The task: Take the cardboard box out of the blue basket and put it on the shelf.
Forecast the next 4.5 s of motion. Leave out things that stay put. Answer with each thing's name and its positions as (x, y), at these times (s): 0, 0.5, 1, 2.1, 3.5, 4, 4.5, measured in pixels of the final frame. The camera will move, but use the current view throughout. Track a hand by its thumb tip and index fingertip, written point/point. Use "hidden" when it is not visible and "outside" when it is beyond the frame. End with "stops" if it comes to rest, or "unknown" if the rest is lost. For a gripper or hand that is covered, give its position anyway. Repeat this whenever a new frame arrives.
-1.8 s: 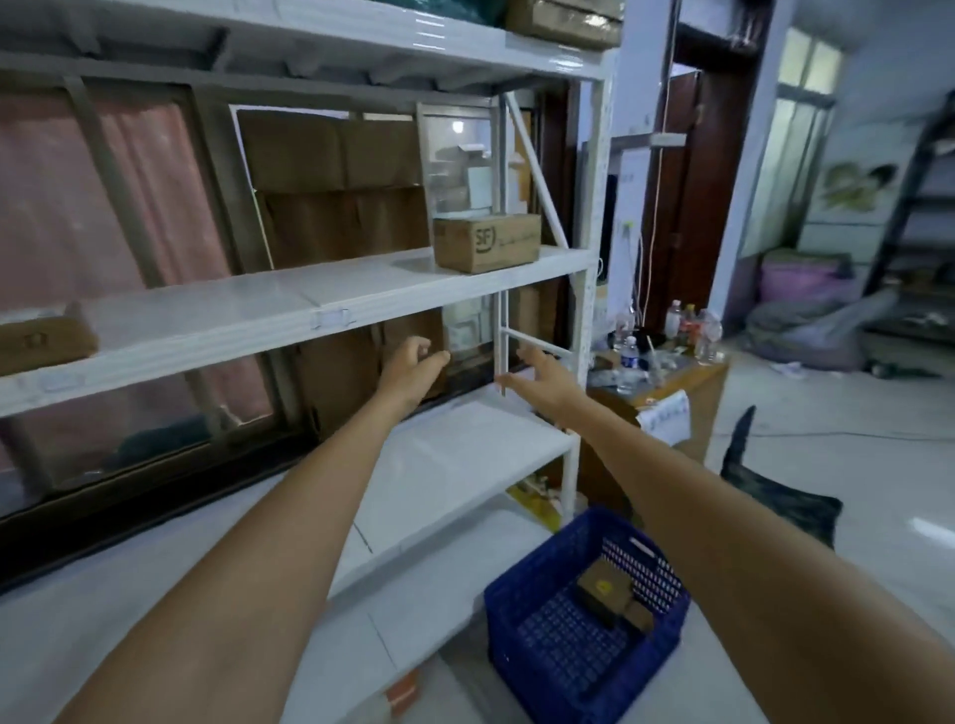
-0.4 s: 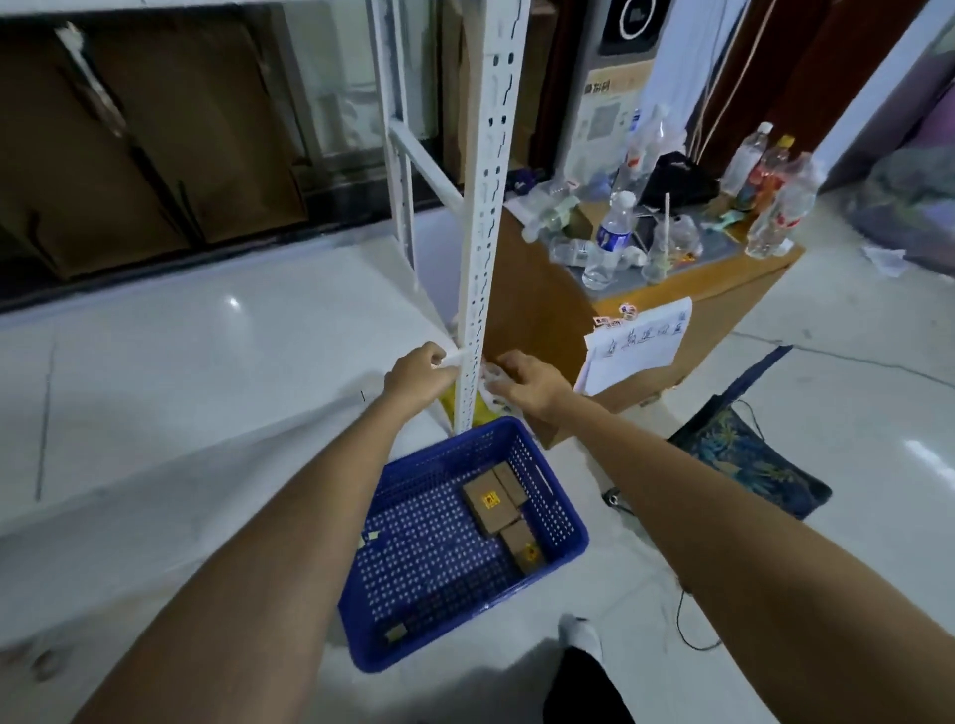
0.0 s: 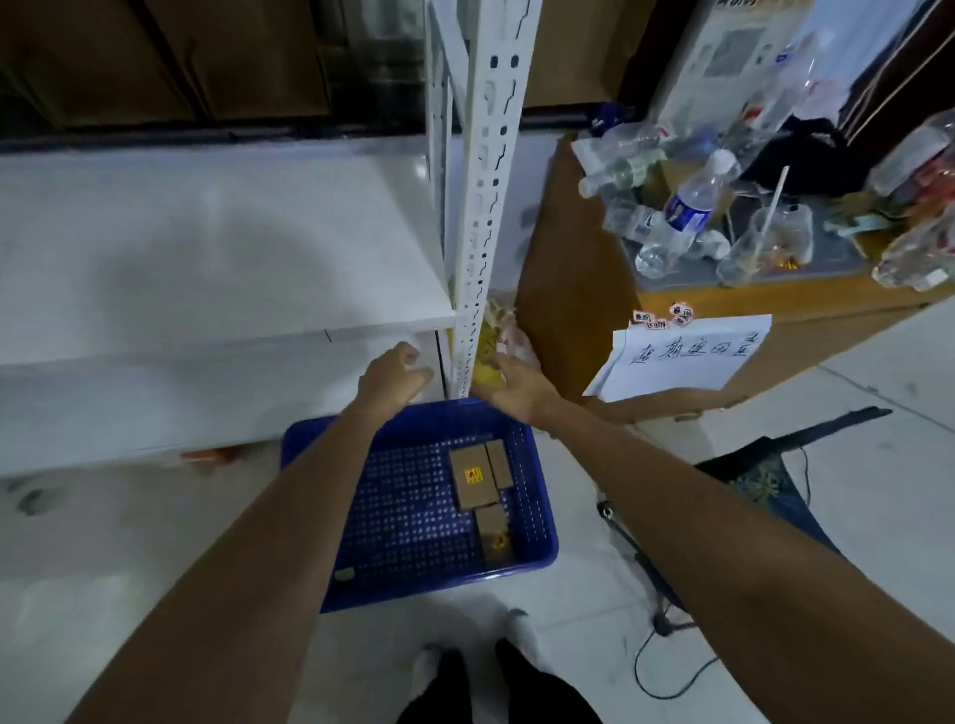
cardboard box marked 3-3-4418 with yellow stickers: (473, 476) (473, 476) (473, 478) (443, 439) outside outside outside
left hand: (431, 371)/(419, 356) (453, 462)/(445, 453) (454, 458)/(448, 458) (488, 417)/(436, 400) outside unknown
right hand: (468, 387)/(479, 362) (484, 458)/(491, 445) (473, 463)/(481, 463) (485, 399)/(468, 410) outside/(517, 22) unknown

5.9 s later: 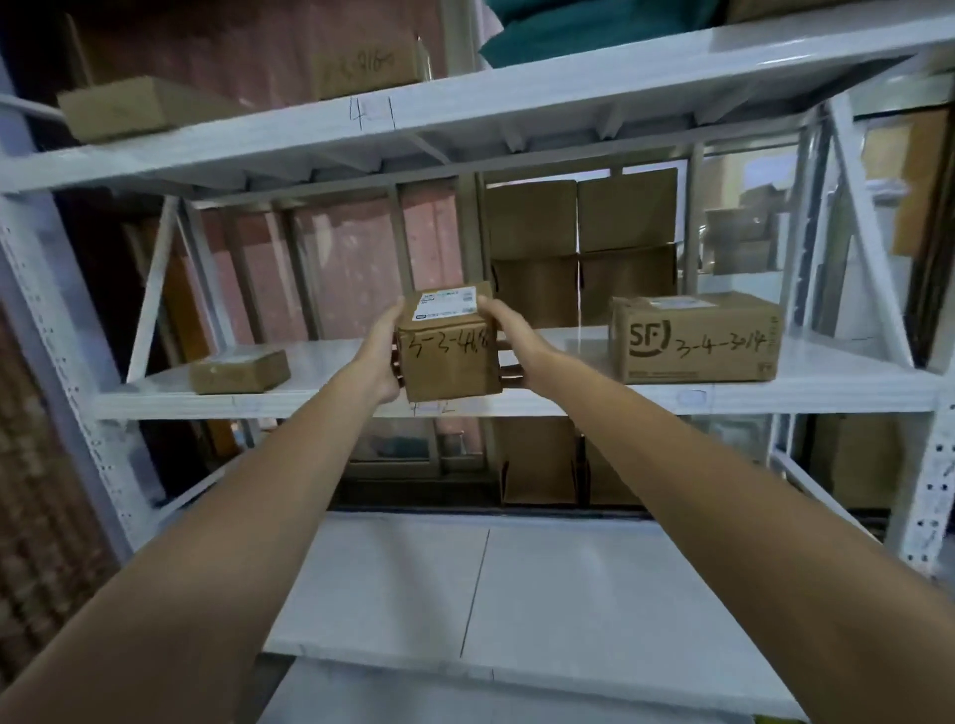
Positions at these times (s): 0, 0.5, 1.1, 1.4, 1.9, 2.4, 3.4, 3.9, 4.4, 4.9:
cardboard box marked 3-3-4418 with yellow stickers: (448, 346) (426, 348) stops
small cardboard box marked 4-3 with yellow sticker: outside outside outside outside outside outside outside outside outside (906, 701)
left hand: (410, 296)/(440, 323) (394, 310)/(422, 331) (360, 353)/(376, 361) (425, 451)/(439, 462) (703, 553)/(701, 561) outside outside outside outside (869, 637)/(830, 660)
right hand: (477, 300)/(466, 327) (439, 312)/(434, 331) (471, 339)/(482, 350) (542, 437)/(553, 452) (811, 560)/(807, 569) outside outside outside outside (885, 668)/(867, 683)

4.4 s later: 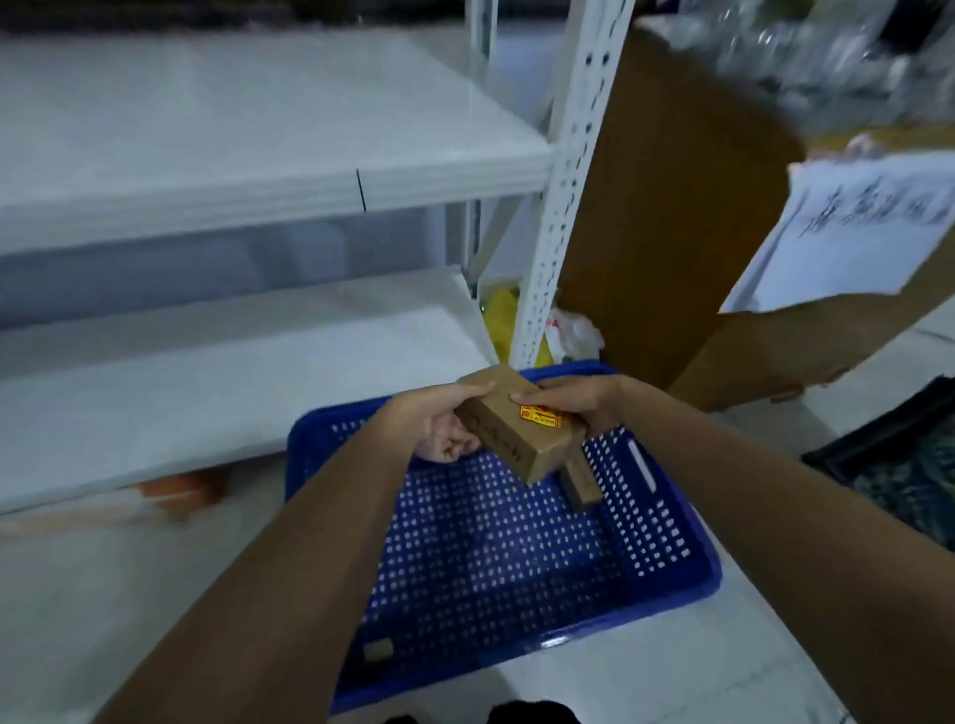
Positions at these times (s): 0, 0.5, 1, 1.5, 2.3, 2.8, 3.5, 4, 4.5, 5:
small cardboard box marked 4-3 with yellow sticker: (521, 422) hidden hidden hidden hidden outside outside outside stops
right hand: (508, 399)/(513, 415) outside unknown

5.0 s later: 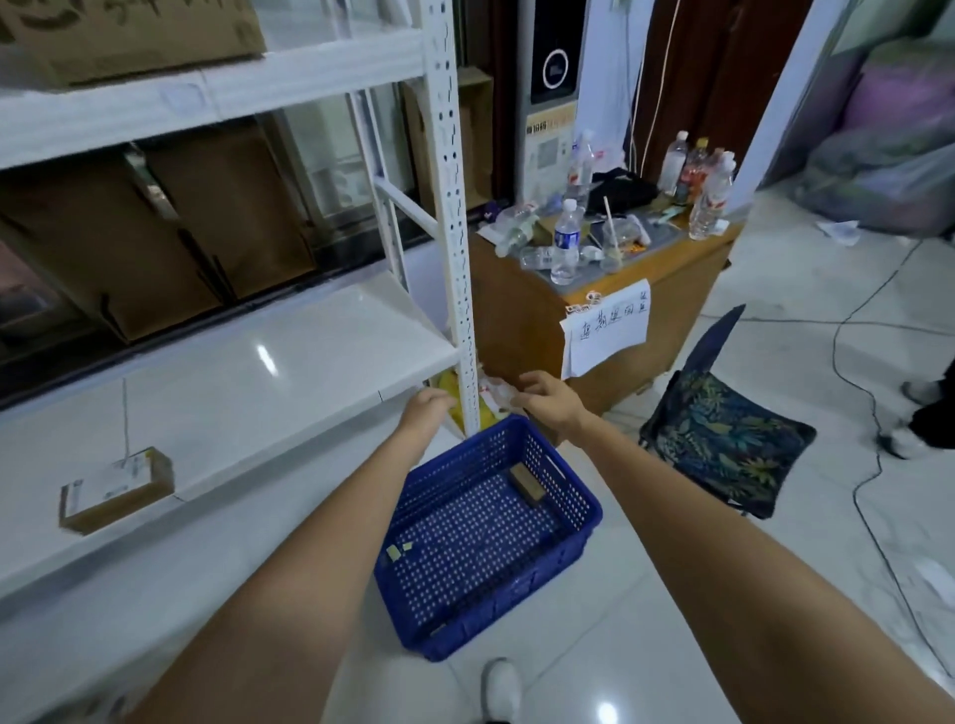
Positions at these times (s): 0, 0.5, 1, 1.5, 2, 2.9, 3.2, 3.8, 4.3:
small flat cardboard box marked 4-2: (527, 482) (527, 482) (527, 482) (527, 482) (528, 487) (506, 483) (495, 423) (442, 283) (236, 395)
left hand: (454, 401)/(456, 399) (507, 382)/(507, 386) (497, 408)/(498, 408) (525, 474)/(520, 478) (518, 482)/(525, 490) (496, 478)/(498, 486) (477, 428)/(473, 431) (413, 300)/(400, 301) (181, 435)/(170, 428)
right hand: (509, 396)/(517, 381) (531, 384)/(535, 374) (534, 396)/(534, 393) (531, 463)/(533, 459) (522, 488)/(524, 467) (524, 476)/(510, 463) (503, 413)/(506, 396) (451, 264)/(463, 259) (242, 358)/(280, 342)

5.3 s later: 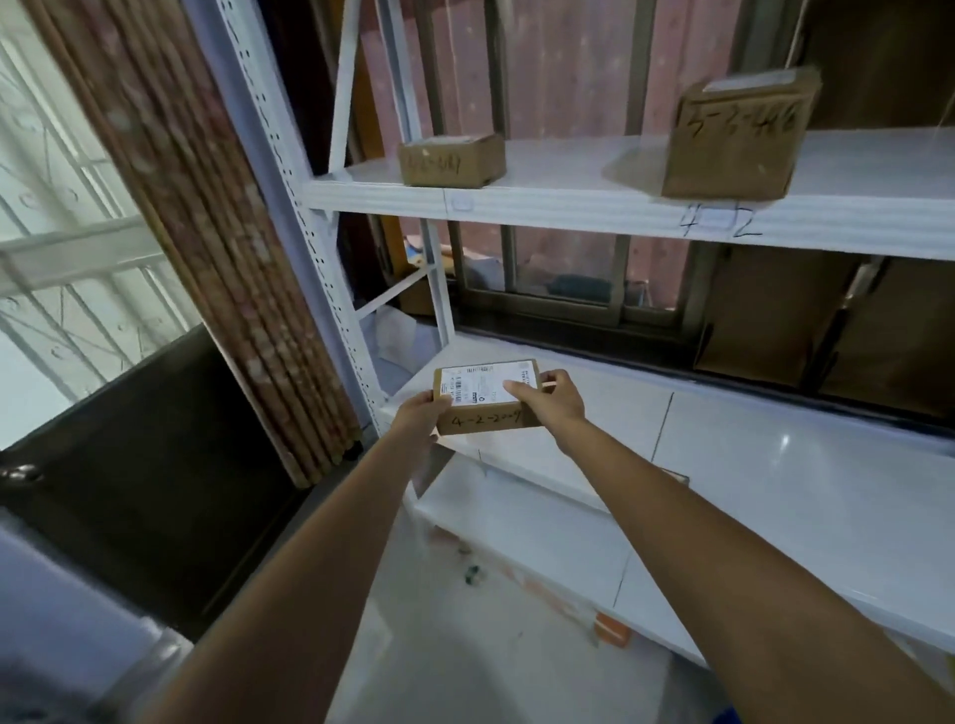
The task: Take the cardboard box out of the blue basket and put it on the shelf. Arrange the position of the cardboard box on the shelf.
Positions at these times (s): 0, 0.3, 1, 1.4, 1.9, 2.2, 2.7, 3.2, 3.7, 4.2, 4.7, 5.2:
small flat cardboard box marked 4-2: (488, 396) (473, 382) (480, 414) (483, 422) (470, 410) stops
left hand: (450, 402)/(453, 396) (442, 391)/(444, 387) (462, 406)/(466, 410) (462, 414)/(468, 418) (437, 377)/(440, 384) (411, 312)/(416, 320) (307, 116)/(325, 133) outside outside outside stops
right hand: (506, 379)/(533, 378) (499, 375)/(505, 374) (501, 431)/(505, 426) (500, 439)/(515, 434) (499, 406)/(528, 402) (470, 345)/(507, 335) (358, 132)/(396, 123) outside outside outside outside outside

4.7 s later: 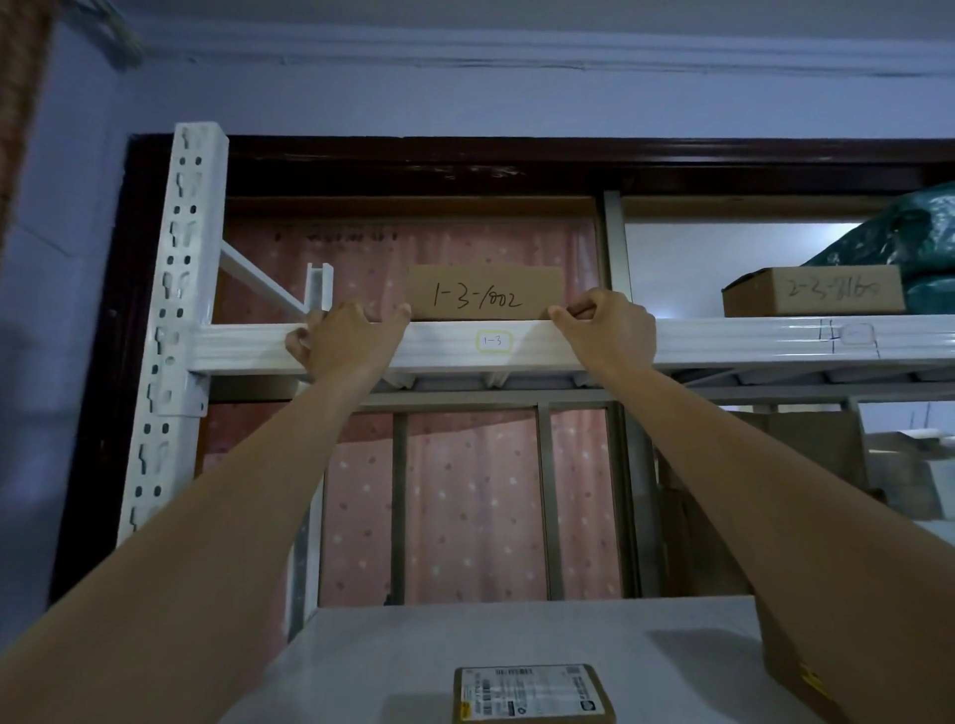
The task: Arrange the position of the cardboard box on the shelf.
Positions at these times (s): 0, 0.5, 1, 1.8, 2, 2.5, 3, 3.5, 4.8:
left hand: (401, 305)/(380, 328) (398, 307)/(379, 327) (479, 232)/(453, 241) (768, 294)/(695, 330) (757, 302)/(686, 328) (776, 329)/(722, 318) (501, 593)/(484, 579) outside (474, 697)/(442, 674)
right hand: (554, 302)/(568, 316) (554, 305)/(568, 317) (649, 279)/(656, 267) (892, 284)/(892, 314) (884, 292)/(879, 311) (899, 308)/(906, 302) (705, 601)/(698, 553) outside/(612, 697) (653, 710)/(658, 661)

